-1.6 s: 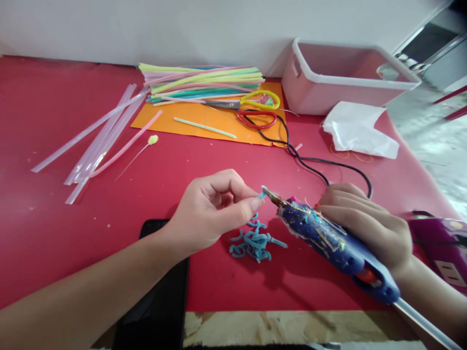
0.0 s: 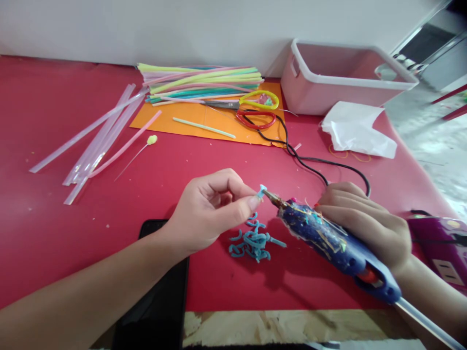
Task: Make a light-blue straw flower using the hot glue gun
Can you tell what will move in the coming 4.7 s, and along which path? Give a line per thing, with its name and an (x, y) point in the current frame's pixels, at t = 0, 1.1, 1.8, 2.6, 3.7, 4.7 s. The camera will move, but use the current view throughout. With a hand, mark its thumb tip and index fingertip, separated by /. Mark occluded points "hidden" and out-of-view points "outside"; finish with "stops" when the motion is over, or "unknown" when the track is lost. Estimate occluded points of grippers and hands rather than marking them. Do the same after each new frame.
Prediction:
blue hot glue gun: (331, 243) (298, 189) (298, 189) (298, 189) (337, 226) (324, 223)
short light-blue straw piece: (261, 192) (285, 242) (289, 252) (289, 245) (263, 185) (260, 188)
left hand: (259, 200)/(247, 208) (277, 240)/(286, 242) (274, 240)/(290, 257) (277, 249)/(283, 254) (256, 192)/(254, 198) (254, 195)/(251, 201)
right hand: (324, 232)/(308, 223) (284, 246)/(287, 232) (295, 248)/(291, 257) (283, 254)/(288, 247) (317, 216)/(316, 204) (313, 218)/(307, 205)

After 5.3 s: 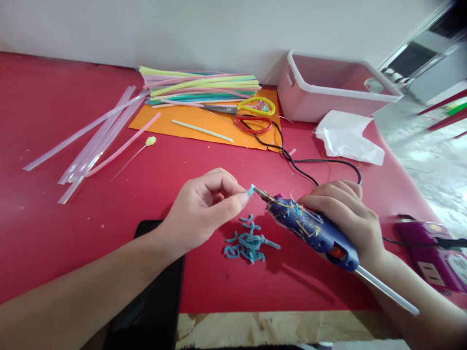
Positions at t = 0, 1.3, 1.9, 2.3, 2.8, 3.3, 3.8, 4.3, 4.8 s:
blue hot glue gun: (314, 227) (317, 227) (313, 231) (309, 186) (297, 190) (297, 190) (289, 198) (288, 197) (291, 194)
short light-blue straw piece: (252, 191) (255, 191) (255, 191) (262, 224) hidden hidden hidden hidden hidden
short light-blue straw piece: (201, 187) (201, 187) (201, 187) (201, 187) (202, 187) (203, 186) (220, 193) (228, 195) (278, 229)
left hand: (248, 197)/(238, 207) (249, 198)/(240, 208) (247, 198)/(239, 209) (256, 223)/(255, 228) (230, 195)/(247, 186) (194, 187)/(200, 186) (213, 190)/(215, 196) (227, 196)/(228, 194) (263, 229)/(256, 236)
right hand: (306, 219)/(296, 208) (309, 217)/(301, 207) (307, 219)/(296, 211) (316, 198)/(312, 179) (334, 193)/(310, 176) (324, 195)/(301, 183) (319, 200)/(292, 188) (319, 199)/(293, 187) (288, 230)/(289, 225)

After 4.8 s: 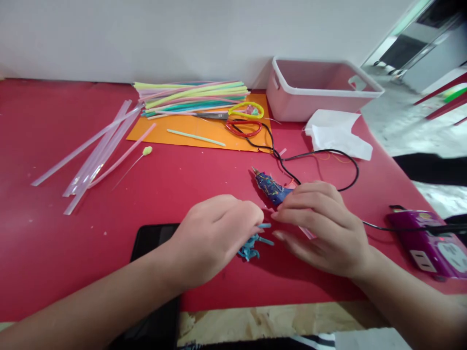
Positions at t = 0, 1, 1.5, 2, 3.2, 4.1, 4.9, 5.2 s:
blue hot glue gun: (276, 192) (276, 192) (276, 192) (276, 192) (276, 192) (276, 192) (280, 194) (297, 180)
short light-blue straw piece: (264, 226) (269, 225) (275, 228) (268, 229) (267, 233) (273, 227) (240, 182) (234, 178)
left hand: (253, 227)/(247, 234) (266, 226)/(267, 218) (264, 229)/(270, 231) (264, 231)/(267, 239) (257, 237)/(257, 248) (262, 233)/(261, 240) (244, 190)/(236, 195) (236, 184)/(229, 194)
right hand: (277, 226)/(276, 221) (280, 231)/(282, 231) (277, 228)/(282, 224) (276, 228)/(273, 227) (274, 231)/(276, 238) (279, 225)/(284, 234) (306, 199)/(284, 182) (303, 199)/(300, 181)

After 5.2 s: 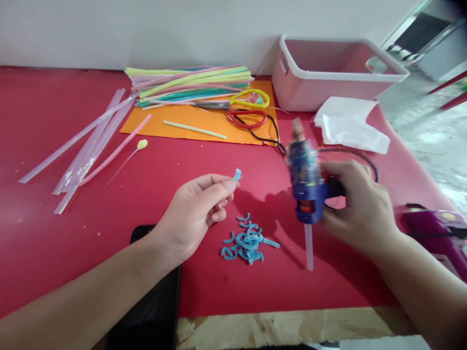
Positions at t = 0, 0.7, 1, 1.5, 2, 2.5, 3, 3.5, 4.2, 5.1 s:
blue hot glue gun: (306, 177) (319, 239) (320, 239) (322, 240) (324, 241) (326, 240) (327, 240) (327, 242) (327, 243) (331, 245)
short light-blue straw piece: (237, 176) (252, 190) (252, 190) (254, 191) (255, 192) stops
left hand: (239, 182)/(231, 193) (252, 198)/(243, 204) (250, 198)/(244, 205) (253, 198)/(248, 202) (254, 200)/(249, 203) (253, 201)/(249, 204) stops
right hand: (313, 197)/(310, 177) (303, 226)/(300, 219) (304, 230)/(299, 219) (306, 225)/(301, 218) (308, 224)/(303, 219) (308, 222)/(303, 217) (308, 220)/(303, 219) (307, 222)/(302, 219) (310, 221)/(303, 220) (312, 222)/(307, 219)

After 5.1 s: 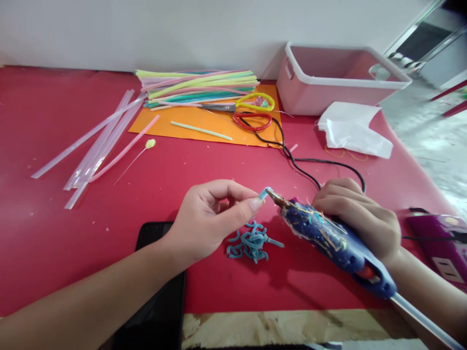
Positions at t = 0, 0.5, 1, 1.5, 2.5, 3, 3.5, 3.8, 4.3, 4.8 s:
blue hot glue gun: (337, 244) (330, 246) (335, 243) (331, 249) (332, 243) (331, 246) (331, 247) (331, 247) (330, 247) (339, 194)
right hand: (318, 222)/(313, 218) (312, 225)/(305, 223) (318, 223)/(308, 220) (312, 226)/(305, 224) (313, 222)/(309, 220) (311, 224)/(307, 222) (311, 226)/(305, 224) (311, 226)/(306, 224) (309, 226)/(305, 224) (316, 209)/(325, 186)

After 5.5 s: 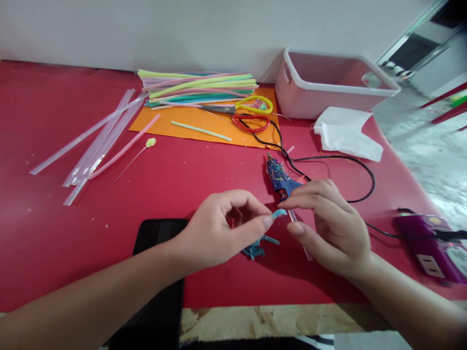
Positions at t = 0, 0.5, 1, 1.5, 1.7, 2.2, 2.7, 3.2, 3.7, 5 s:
short light-blue straw piece: (279, 213) (277, 214) (282, 244) (284, 240) (287, 244) (292, 251) (276, 213) (265, 195) (263, 193) (278, 219)
left hand: (277, 221)/(265, 227) (276, 219)/(265, 225) (280, 239)/(271, 249) (275, 242)/(279, 244) (278, 243)/(280, 247) (282, 252)/(289, 257) (273, 220)/(263, 224) (264, 207)/(256, 206) (258, 201)/(254, 205) (277, 229)/(271, 234)
right hand: (287, 222)/(283, 210) (292, 216)/(291, 217) (292, 245)/(284, 242) (290, 232)/(294, 244) (293, 235)/(292, 245) (294, 240)/(296, 251) (357, 22)/(362, 51) (322, 198)/(295, 178) (302, 198)/(290, 178) (286, 217)/(282, 217)

